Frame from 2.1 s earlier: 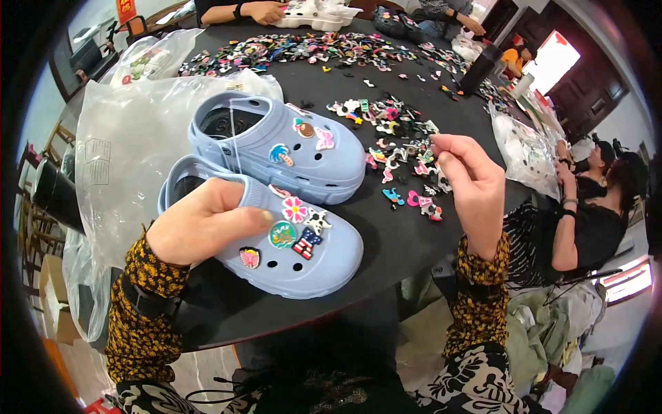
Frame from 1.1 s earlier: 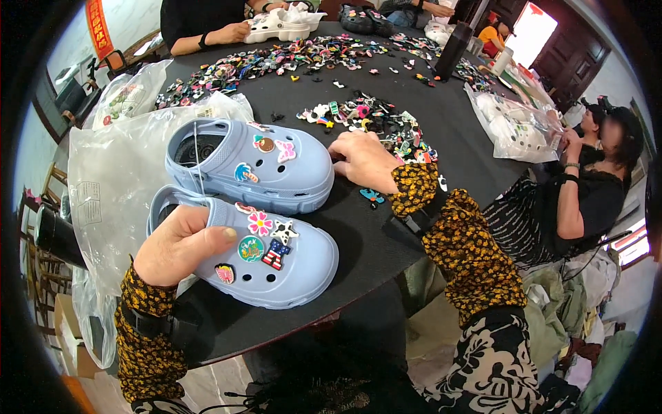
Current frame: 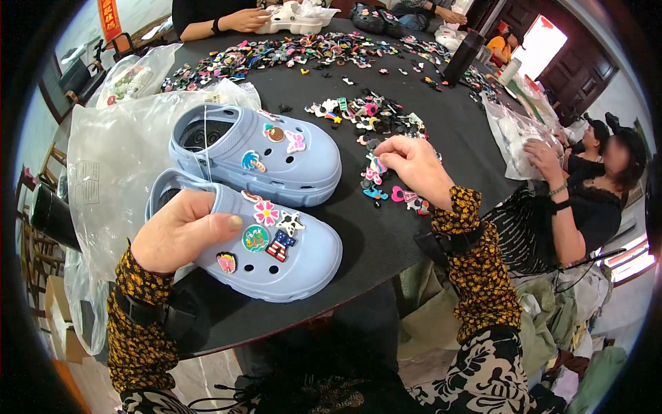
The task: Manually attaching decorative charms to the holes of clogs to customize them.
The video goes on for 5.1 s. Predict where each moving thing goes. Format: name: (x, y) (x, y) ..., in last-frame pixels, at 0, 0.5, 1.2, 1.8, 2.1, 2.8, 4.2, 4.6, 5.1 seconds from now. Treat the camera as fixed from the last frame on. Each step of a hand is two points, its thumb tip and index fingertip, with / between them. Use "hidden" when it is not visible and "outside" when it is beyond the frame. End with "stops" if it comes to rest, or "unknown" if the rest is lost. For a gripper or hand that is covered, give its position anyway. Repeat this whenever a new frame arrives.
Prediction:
light blue clog with flower and flag charms: (263, 245) (269, 244) (245, 224) (238, 204) (233, 201) (261, 231) (261, 245) stops
pink and blue flip-flop charm: (376, 164) (379, 188) (450, 183) (488, 204) (486, 208) (429, 205) (369, 216) stops
pink and white lettered charm: (371, 177) (371, 177) (371, 177) (371, 177) (371, 177) (371, 177) (377, 176) (388, 167) (371, 175)
left hand: (238, 221)/(254, 221) (246, 222)/(256, 225) (208, 180)/(211, 187) (203, 162)/(204, 167) (195, 162)/(197, 159) (234, 189)/(237, 191) (237, 214)/(250, 218) (239, 217)/(248, 222) (243, 219)/(255, 218)
right hand: (384, 156)/(380, 154) (382, 179)/(377, 177) (453, 171)/(448, 164) (489, 186)/(479, 170) (485, 193)/(475, 176) (431, 195)/(420, 188) (381, 187)/(381, 167) (396, 172)/(381, 166) (379, 183)/(373, 162)

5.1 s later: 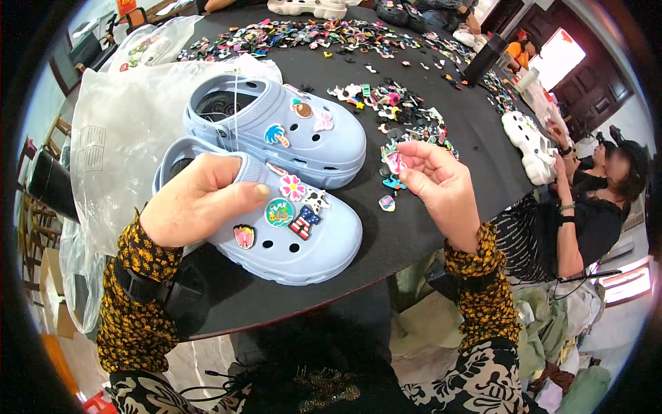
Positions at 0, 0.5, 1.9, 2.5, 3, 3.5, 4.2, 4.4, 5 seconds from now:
light blue clog with flower and flag charms: (277, 220) (276, 219) (265, 222) (275, 217) (272, 228) (270, 221) (268, 190) (273, 184) (271, 183)
pink and blue flip-flop charm: (387, 203) (387, 203) (392, 211) (335, 233) (328, 237) (332, 236) (331, 186) (330, 175) (318, 181)
left hand: (267, 194)/(275, 195) (268, 193)/(276, 195) (268, 191)/(257, 214) (270, 179)/(283, 192) (287, 196)/(272, 218) (294, 209)/(265, 220) (296, 150)/(271, 163) (302, 144)/(281, 158) (298, 149)/(282, 162)
right hand: (402, 171)/(396, 150) (399, 179)/(396, 151) (397, 211)/(400, 200) (353, 234)/(353, 221) (346, 241)/(339, 221) (348, 246)/(339, 225) (343, 195)/(346, 177) (343, 184)/(344, 171) (333, 195)/(328, 178)

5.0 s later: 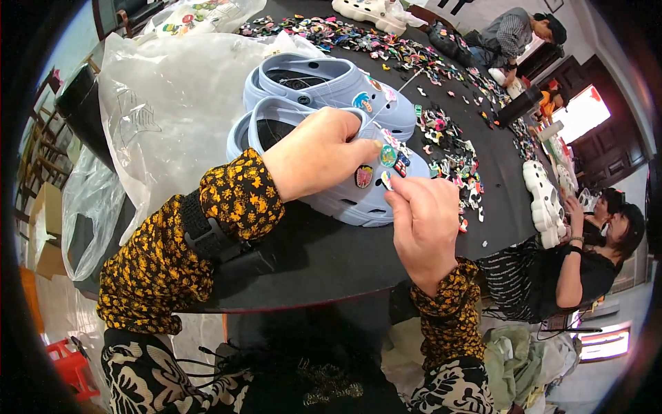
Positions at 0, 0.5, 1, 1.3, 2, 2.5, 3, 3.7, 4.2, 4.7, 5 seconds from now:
light blue clog with flower and flag charms: (336, 171) (334, 173) (334, 174) (333, 176) (331, 169) (346, 171) (360, 167) (378, 159) (382, 179) stops
light blue clog with palm tree and butterfly charms: (333, 95) (333, 95) (333, 95) (333, 95) (333, 95) (333, 95) (333, 95) (333, 95) (338, 103) (330, 108) (339, 117)
pink and blue flip-flop charm: (387, 180) (386, 181) (384, 182) (379, 183) (385, 190) (389, 195) stops
left hand: (374, 147)/(349, 155) (373, 149)/(357, 157) (382, 149)/(356, 159) (376, 150)/(351, 160) (370, 153)/(346, 159) (368, 154)/(353, 160) (361, 153)/(359, 155) (349, 137)/(332, 157) (312, 66)/(315, 81) (328, 106)/(326, 100) (329, 124)/(327, 115)
right hand: (389, 197)/(393, 180) (390, 198)/(395, 178) (390, 199)/(395, 183) (388, 201)/(391, 181) (379, 216)/(376, 184) (408, 225)/(396, 194) (425, 229)/(423, 212) (412, 232)/(412, 216) stops

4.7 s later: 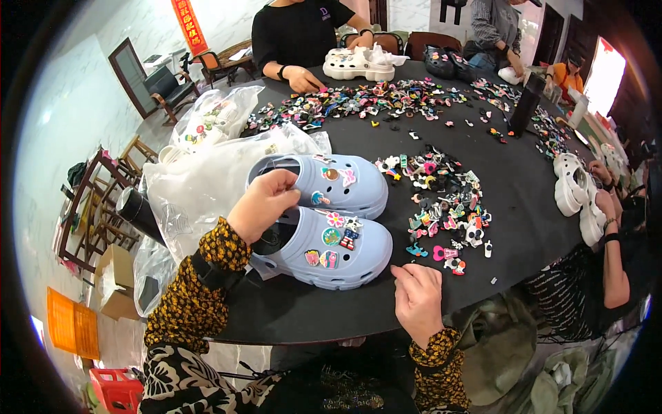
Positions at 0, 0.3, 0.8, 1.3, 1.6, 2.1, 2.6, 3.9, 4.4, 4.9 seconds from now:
left hand: (298, 194)/(301, 186) (300, 208)/(302, 199) (298, 215)/(299, 200) stops
right hand: (399, 282)/(396, 268) (401, 279)/(398, 270) (401, 281)/(398, 268) (402, 280)/(398, 268) (403, 280)/(399, 268) (404, 281)/(399, 269) (402, 279)/(397, 268) (431, 173)/(429, 154) (467, 187)/(450, 184) (441, 169)/(430, 161)

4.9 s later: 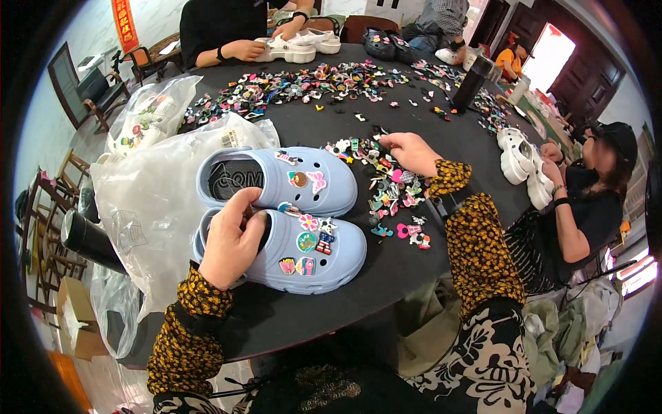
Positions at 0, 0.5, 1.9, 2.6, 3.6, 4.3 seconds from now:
green charm with black back: hidden hidden (381, 176) (376, 178) (358, 176) (345, 171)
right hand: (393, 149)/(381, 142) (381, 161)/(377, 153) (385, 172)/(378, 172) (385, 175)/(372, 170) (366, 190)/(360, 171) (354, 180)/(349, 166)

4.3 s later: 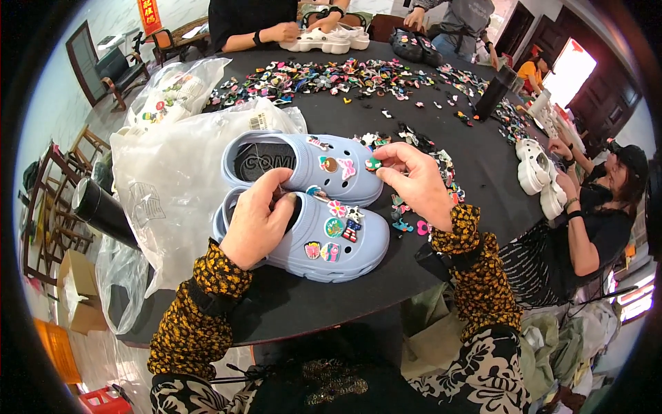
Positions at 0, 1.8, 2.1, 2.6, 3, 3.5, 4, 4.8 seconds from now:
green charm with black back: (372, 164) (342, 151) (341, 153) (338, 158) (339, 152) (344, 149) stops
right hand: (381, 173)/(377, 159) (360, 162)/(348, 152) (362, 164)/(349, 153) (357, 163)/(343, 161) (358, 151)/(343, 150) (357, 152)/(351, 148) stops

